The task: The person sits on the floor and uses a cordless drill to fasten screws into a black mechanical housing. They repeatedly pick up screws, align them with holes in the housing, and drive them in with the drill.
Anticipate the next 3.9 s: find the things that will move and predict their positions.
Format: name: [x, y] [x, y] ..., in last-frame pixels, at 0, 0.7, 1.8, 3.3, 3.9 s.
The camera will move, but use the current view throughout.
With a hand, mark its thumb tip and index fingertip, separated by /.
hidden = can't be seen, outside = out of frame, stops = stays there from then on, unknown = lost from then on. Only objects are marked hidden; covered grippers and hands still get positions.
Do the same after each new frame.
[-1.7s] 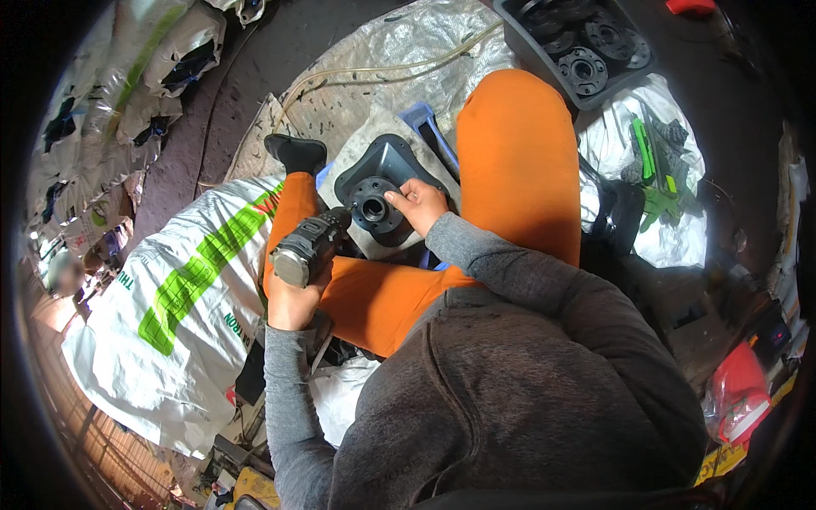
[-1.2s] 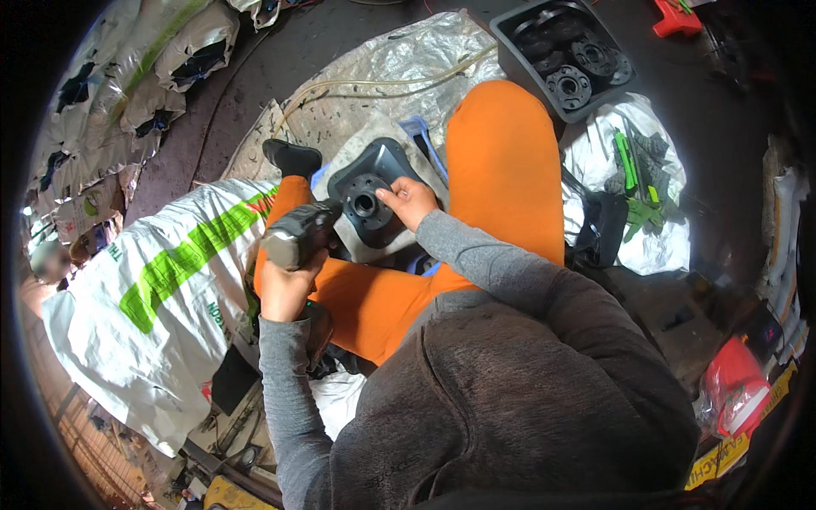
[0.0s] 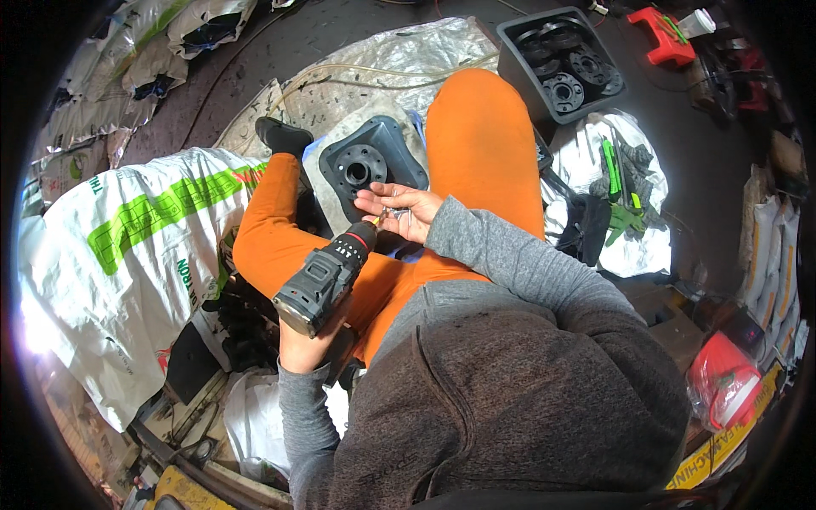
cordless drill: [321, 280] [344, 286] [295, 253] [319, 256] [330, 267]
handful of silver screws: [398, 213] [395, 215] hidden [412, 191] [410, 207]
left hand: [348, 303]/[337, 277] [353, 303]/[339, 262] [313, 275]/[303, 255] [337, 280]/[331, 256] [352, 290]/[346, 269]
right hand: [383, 197]/[371, 187] [380, 198]/[378, 192] [399, 174]/[390, 176] [405, 168]/[394, 167] [402, 182]/[378, 186]

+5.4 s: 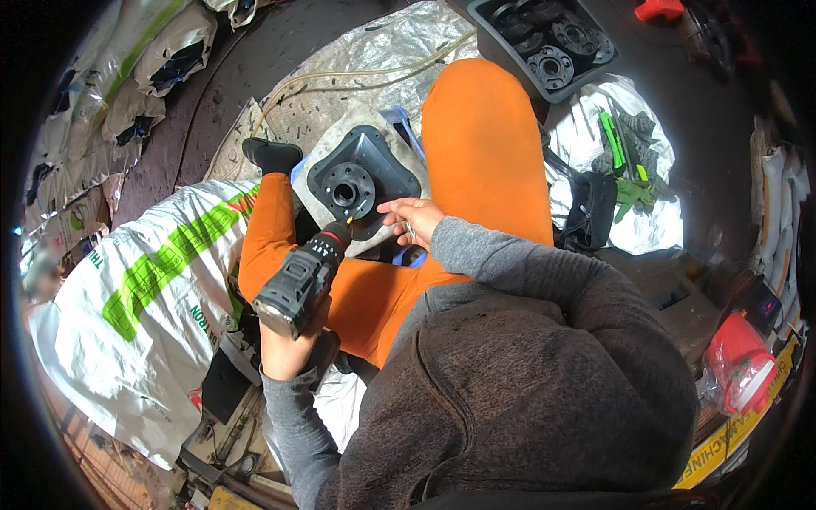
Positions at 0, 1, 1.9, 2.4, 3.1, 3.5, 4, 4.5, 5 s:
cordless drill: [301, 280] [327, 275] [344, 293] [344, 295] [313, 309] [317, 309] [285, 268] [284, 238] [299, 254]
handful of silver screws: [408, 228] [386, 226] [408, 224] [404, 229] [399, 237] [397, 234] [397, 219] [396, 207] [387, 208]
left hand: [326, 304]/[316, 282] [333, 275]/[335, 241] [367, 317]/[359, 301] [368, 326]/[354, 301] [342, 339]/[333, 319] [339, 332]/[324, 305] [311, 286]/[302, 264] [303, 248]/[299, 225] [303, 254]/[310, 218]
right hand: [390, 207]/[379, 212] [358, 223]/[361, 227] [404, 177]/[374, 209] [390, 188]/[369, 220] [375, 224]/[368, 222] [371, 220]/[365, 222] [380, 201]/[375, 203] [366, 202]/[371, 203] [361, 203]/[361, 206]

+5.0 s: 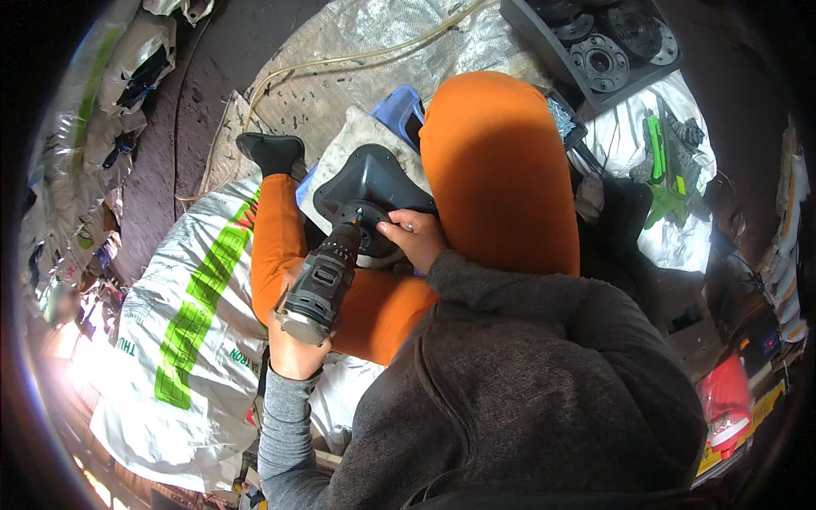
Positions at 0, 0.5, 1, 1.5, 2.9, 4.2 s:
cordless drill: [321, 284] [328, 263] [395, 301] [395, 301] [395, 301] [398, 288]
black square horn housing: [369, 200] [367, 202] [322, 315] [324, 379] hidden [332, 371]
black square horn housing: hidden hidden hidden hidden [166, 487] [345, 202]
round black flange with holes: hidden hidden hidden hidden [632, 28] [363, 185]
left hand: [330, 318]/[330, 283] [342, 321]/[333, 291] [346, 366]/[313, 332] [329, 373]/[319, 368] [204, 496]/[175, 492] [394, 331]/[359, 300]
right hand: [379, 227]/[378, 225] [377, 209]/[385, 197] [365, 276]/[368, 276] [379, 255]/[367, 227] [607, 40]/[625, 27] [354, 181]/[378, 158]

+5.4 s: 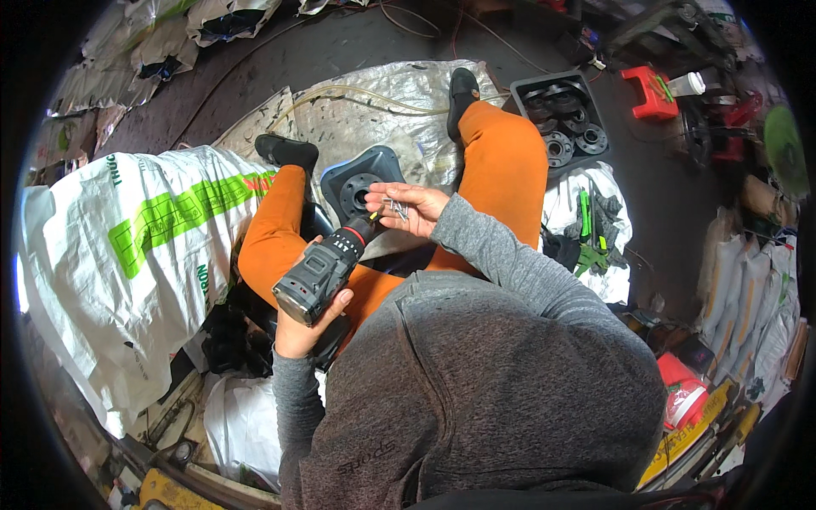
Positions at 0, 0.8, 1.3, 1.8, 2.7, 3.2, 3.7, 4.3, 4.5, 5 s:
cordless drill: [319, 274] [323, 275] [347, 284] [311, 277] [299, 217] [284, 216] [281, 209] [289, 211] [289, 218] [297, 218]
left hand: [351, 296]/[330, 258] [353, 297]/[330, 257] [364, 300]/[337, 247] [344, 296]/[317, 252] [331, 233]/[316, 213] [318, 233]/[305, 223] [313, 224]/[300, 218] [322, 231]/[312, 217] [316, 236]/[305, 219] [319, 232]/[311, 213]
right hand: [391, 190]/[373, 189] [387, 190]/[370, 189] [385, 198]/[369, 200] [393, 189]/[382, 188] [367, 192]/[375, 197] [358, 187]/[366, 194] [356, 184]/[360, 188] [360, 187]/[372, 190] stops

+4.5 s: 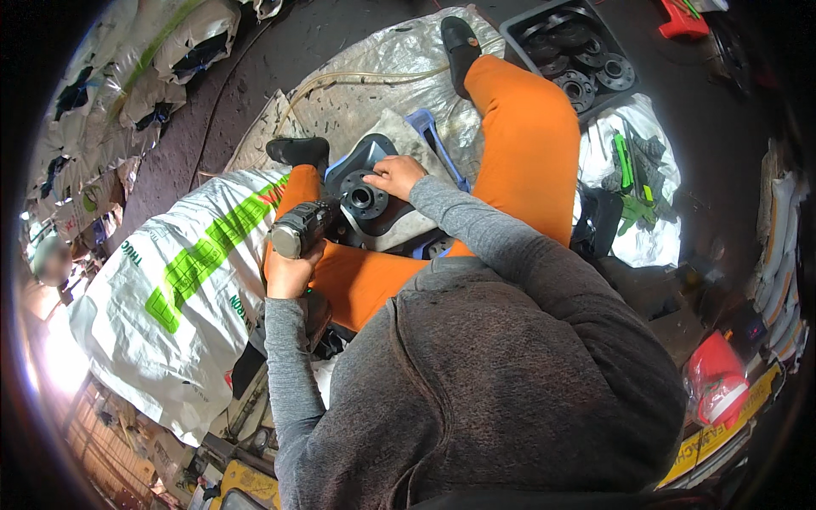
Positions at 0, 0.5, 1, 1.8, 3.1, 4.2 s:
cordless drill: [303, 227] [308, 227] [314, 211] [322, 306] [326, 313] [300, 213]
left hand: [323, 248]/[312, 232] [325, 243]/[314, 226] [331, 236]/[319, 223] [347, 322]/[335, 309] [347, 340]/[336, 319] [320, 232]/[310, 212]
right hand: [365, 181]/[382, 178] [368, 181]/[386, 179] [366, 174]/[385, 170] [402, 184]/[395, 185] [403, 252]/[396, 260] [381, 187]/[398, 188]

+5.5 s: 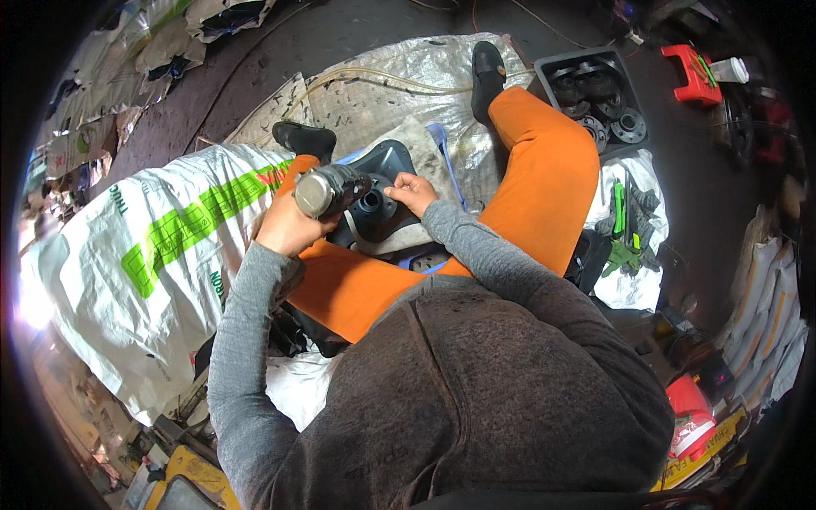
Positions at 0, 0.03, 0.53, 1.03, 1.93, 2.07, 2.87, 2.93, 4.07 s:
cordless drill: [329, 191] [328, 194] [334, 204] [313, 259] [343, 306] [348, 302] [320, 276] [320, 271] [334, 253]
handful of silver screws: hidden hidden hidden [433, 195] [400, 228] [400, 224] [428, 211] [427, 212] hidden
left hand: [334, 216]/[331, 193] [334, 216]/[332, 193] [337, 220]/[338, 199] [337, 282]/[327, 254] [358, 320]/[348, 294] [359, 317]/[348, 289] [337, 298]/[327, 278] [337, 292]/[327, 272] [339, 268]/[348, 245]
right hand: [385, 191]/[397, 195] [384, 191]/[397, 196] [381, 200]/[398, 203] [416, 177]/[411, 175] [397, 214]/[390, 201] [395, 211]/[390, 198] [416, 188]/[407, 192] [415, 186]/[408, 192] [386, 197]/[388, 202]

